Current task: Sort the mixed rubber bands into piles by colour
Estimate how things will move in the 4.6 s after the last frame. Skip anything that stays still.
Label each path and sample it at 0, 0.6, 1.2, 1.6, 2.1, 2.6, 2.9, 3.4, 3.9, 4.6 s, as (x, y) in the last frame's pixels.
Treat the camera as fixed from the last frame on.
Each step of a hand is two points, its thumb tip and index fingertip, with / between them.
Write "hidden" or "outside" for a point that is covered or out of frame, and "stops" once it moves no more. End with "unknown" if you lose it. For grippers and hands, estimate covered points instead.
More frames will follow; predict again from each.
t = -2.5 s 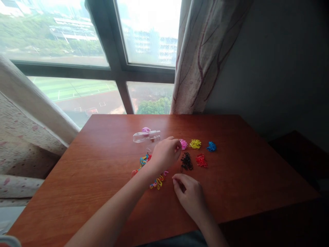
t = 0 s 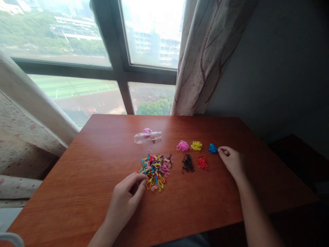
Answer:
pink rubber band: hidden hidden (154, 188) (154, 188) (154, 186) (181, 141) (183, 143) (181, 142) hidden hidden
left hand: (144, 182)/(147, 182) (144, 182)/(147, 182) (146, 188)/(150, 185) (150, 190)/(153, 189) (151, 187)/(153, 189) (179, 141)/(180, 144) (181, 144)/(181, 145) (179, 142)/(178, 143) (172, 146)/(173, 146) (150, 194)/(154, 194)
right hand: (220, 149)/(218, 150) (217, 148)/(216, 148) (198, 169)/(194, 169) (183, 183)/(178, 184) (182, 184)/(178, 185) (182, 184)/(177, 184) (182, 184)/(176, 184) (183, 184)/(176, 184) (182, 184)/(177, 184) (171, 185)/(166, 184)

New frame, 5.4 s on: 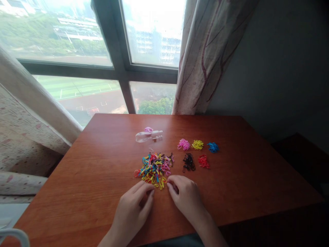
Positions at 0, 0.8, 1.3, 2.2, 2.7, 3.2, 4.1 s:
red rubber band: hidden (166, 184) (167, 186) (206, 163) hidden hidden hidden
yellow rubber band: hidden (162, 187) (164, 187) (160, 182) (163, 178) (184, 140) (200, 141)
left hand: (151, 193)/(156, 192) (159, 191)/(164, 187) (164, 187)/(167, 189) (158, 188)/(162, 187) (162, 177)/(165, 178) (183, 141)/(186, 141) (200, 141)/(201, 139)
right hand: (171, 184)/(168, 186) (173, 185)/(169, 189) (174, 186)/(171, 192) (209, 162)/(208, 163) (198, 176)/(193, 175) (189, 182)/(183, 181) (189, 181)/(183, 181)

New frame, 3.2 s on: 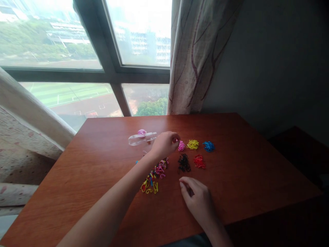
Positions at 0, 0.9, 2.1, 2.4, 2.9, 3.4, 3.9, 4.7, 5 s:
yellow rubber band: (178, 141) (195, 141) hidden hidden hidden hidden hidden hidden hidden
pink rubber band: hidden hidden (163, 176) (162, 177) (168, 178) (165, 182) (164, 184) stops
yellow rubber band: hidden hidden (157, 188) (157, 188) (157, 188) (157, 188) (157, 188) (170, 183) (169, 185)
yellow rubber band: hidden hidden hidden hidden hidden (155, 188) (155, 188) (167, 182) (167, 180)
left hand: (177, 142)/(180, 142) (195, 141)/(196, 138) (146, 193)/(150, 191) (146, 193)/(151, 192) (146, 193)/(151, 192) (147, 193)/(151, 192) (147, 195)/(152, 192) (153, 190)/(158, 189) (159, 187)/(164, 187)
right hand: (184, 184)/(179, 183) (184, 183)/(179, 183) (169, 185)/(164, 185) (164, 179)/(164, 181) (172, 180)/(167, 181) (170, 185)/(166, 186) (168, 191)/(164, 190) (175, 187)/(171, 187) (175, 187)/(171, 187)

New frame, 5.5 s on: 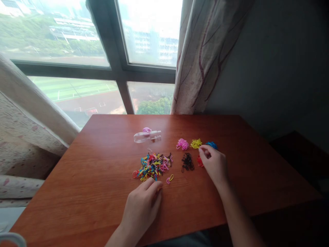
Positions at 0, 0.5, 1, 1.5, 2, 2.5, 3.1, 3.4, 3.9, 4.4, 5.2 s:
pink rubber band: (168, 181) (168, 181) (168, 179) (167, 178) (182, 142) (179, 146) hidden hidden hidden hidden hidden
yellow rubber band: (171, 177) (171, 177) (171, 177) (171, 177) (171, 177) (171, 177) (171, 178) (170, 178) (174, 178) (189, 162) (201, 146)
left hand: (158, 190)/(162, 190) (159, 191)/(164, 192) (166, 181)/(166, 185) (163, 181)/(164, 186) (180, 143)/(182, 145) (174, 146)/(177, 146) (149, 191)/(154, 190) (149, 192)/(154, 191) (151, 193)/(156, 193) (150, 192)/(155, 193) (149, 192)/(154, 191)
right hand: (201, 149)/(199, 150) (203, 148)/(202, 147) (190, 176)/(186, 175) (190, 177)/(185, 177) (190, 178)/(184, 177) (190, 178)/(184, 178) (172, 182)/(173, 184) (175, 180)/(173, 186) (180, 181)/(180, 179) (193, 167)/(191, 169) (204, 148)/(203, 149)

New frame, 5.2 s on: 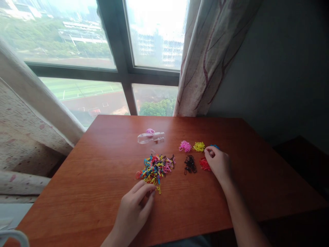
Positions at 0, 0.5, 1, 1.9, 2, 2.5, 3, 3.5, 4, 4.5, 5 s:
blue rubber band: hidden hidden hidden (159, 179) (159, 179) (160, 179) (161, 179) (162, 179) (169, 182) (214, 153) (216, 152)
left hand: (152, 192)/(157, 192) (149, 192)/(153, 190) (154, 190)/(156, 191) (157, 184)/(156, 188) (158, 182)/(156, 187) (157, 183)/(158, 185) (150, 194)/(154, 192) stops
right hand: (206, 150)/(205, 152) (181, 183)/(178, 186) (179, 185)/(176, 189) (174, 185)/(171, 188) (174, 186)/(171, 189) (174, 185)/(171, 188) (165, 182)/(163, 184) (166, 181)/(164, 185) (176, 184)/(174, 188) (217, 156)/(216, 157) (218, 154)/(216, 154)

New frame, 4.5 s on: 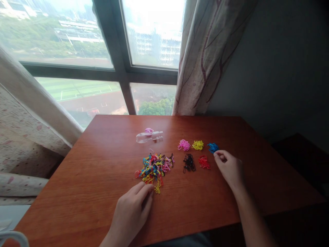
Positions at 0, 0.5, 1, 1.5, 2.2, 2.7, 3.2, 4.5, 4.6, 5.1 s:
yellow rubber band: (156, 189) (156, 189) (156, 189) (155, 189) (186, 141) (202, 143) hidden hidden hidden hidden
left hand: (150, 193)/(154, 191) (150, 192)/(155, 191) (151, 191)/(155, 190) (150, 191)/(153, 192) (184, 141)/(186, 141) (203, 142)/(201, 136) (181, 149)/(182, 149) (152, 193)/(155, 198) (152, 194)/(154, 198) (154, 195)/(156, 199)
right hand: (216, 154)/(215, 155) (216, 152)/(215, 152) (179, 183)/(174, 184) (179, 183)/(174, 183) (179, 182)/(174, 181) (179, 182)/(174, 182) (179, 182)/(174, 183) (179, 182)/(174, 182) (179, 182)/(174, 182) (172, 185)/(169, 185)

